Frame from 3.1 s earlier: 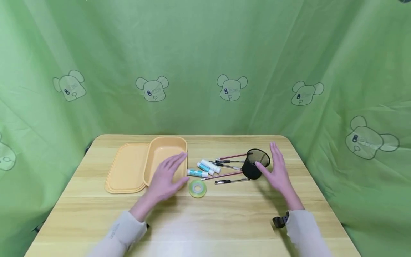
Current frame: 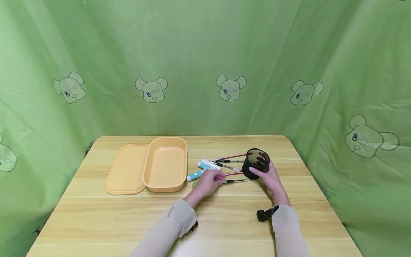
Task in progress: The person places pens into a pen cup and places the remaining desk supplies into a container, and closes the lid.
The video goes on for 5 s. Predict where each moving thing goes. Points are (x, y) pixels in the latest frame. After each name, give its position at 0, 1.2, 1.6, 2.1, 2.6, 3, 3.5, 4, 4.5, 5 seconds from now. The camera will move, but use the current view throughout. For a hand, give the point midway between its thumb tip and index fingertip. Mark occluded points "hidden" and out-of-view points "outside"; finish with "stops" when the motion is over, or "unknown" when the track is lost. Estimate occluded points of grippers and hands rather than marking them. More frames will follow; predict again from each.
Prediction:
black and clear gel pen: (234, 181) (234, 176) (234, 172) (235, 169) (236, 163) (236, 160) (237, 156) (243, 156) (250, 156) (256, 159)
left hand: (235, 179) (234, 169) (234, 167) (234, 163) (231, 157) (232, 154) (233, 150) (239, 150) (247, 151) (252, 152)

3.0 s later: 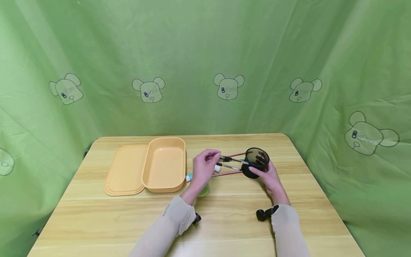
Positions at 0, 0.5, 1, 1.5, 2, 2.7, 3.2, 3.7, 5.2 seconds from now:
black and clear gel pen: (234, 160) (235, 156) (241, 155) (248, 156) (254, 158) (256, 161) (253, 158) (254, 154) (254, 154)
left hand: (230, 153) (232, 149) (238, 149) (246, 150) (251, 151) (254, 153) (254, 154) (244, 153) (222, 174)

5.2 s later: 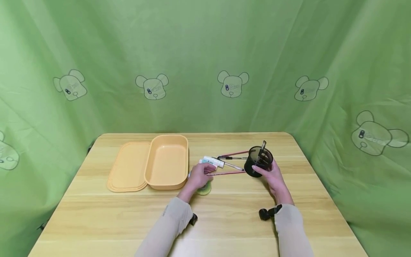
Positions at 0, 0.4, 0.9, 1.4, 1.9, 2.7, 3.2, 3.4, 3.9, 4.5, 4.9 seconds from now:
red pencil: (226, 173) (226, 173) (227, 174) (225, 174) (222, 174) (217, 168) (218, 167) (218, 167) stops
left hand: (224, 173) (222, 173) (221, 173) (218, 173) (216, 174) (219, 174) (218, 172) (220, 171) (221, 168) (222, 166) (223, 162)

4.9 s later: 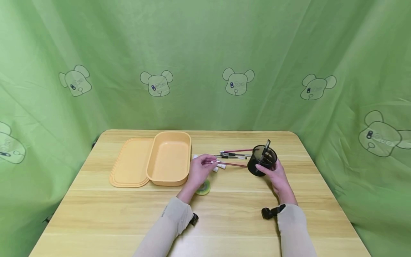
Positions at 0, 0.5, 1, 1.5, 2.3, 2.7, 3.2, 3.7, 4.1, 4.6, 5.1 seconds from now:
red pencil: (230, 164) (231, 165) (233, 161) (236, 155) (244, 150) (249, 153) (256, 156) (259, 158) stops
left hand: (227, 160) (228, 158) (229, 153) (229, 148) (238, 143) (244, 144) (253, 147) (258, 150) (259, 150) (254, 150) (238, 145)

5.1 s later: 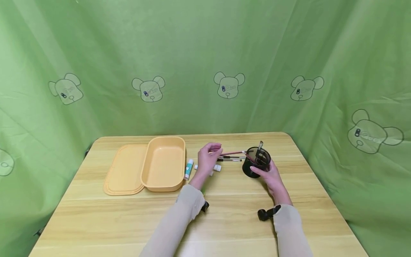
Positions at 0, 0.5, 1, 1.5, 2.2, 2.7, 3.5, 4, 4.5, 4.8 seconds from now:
black and clear gel pen: (226, 160) (226, 160) (226, 160) (227, 158) (225, 158) (223, 157) (222, 155) (222, 154) (223, 150) (224, 145)
left hand: (232, 147) (225, 154) (222, 157) (221, 158) (222, 159) (222, 159) (223, 153) (223, 149) (224, 143) (223, 139)

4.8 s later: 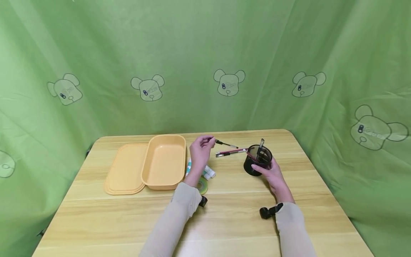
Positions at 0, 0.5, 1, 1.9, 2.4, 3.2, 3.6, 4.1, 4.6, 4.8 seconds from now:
black and clear gel pen: (224, 143) (230, 139) (235, 142) (245, 150) (251, 153) (260, 153) stops
left hand: (224, 138) (227, 133) (233, 135) (245, 141) (250, 143) (253, 148) (245, 146) (233, 146) (229, 150) (229, 151)

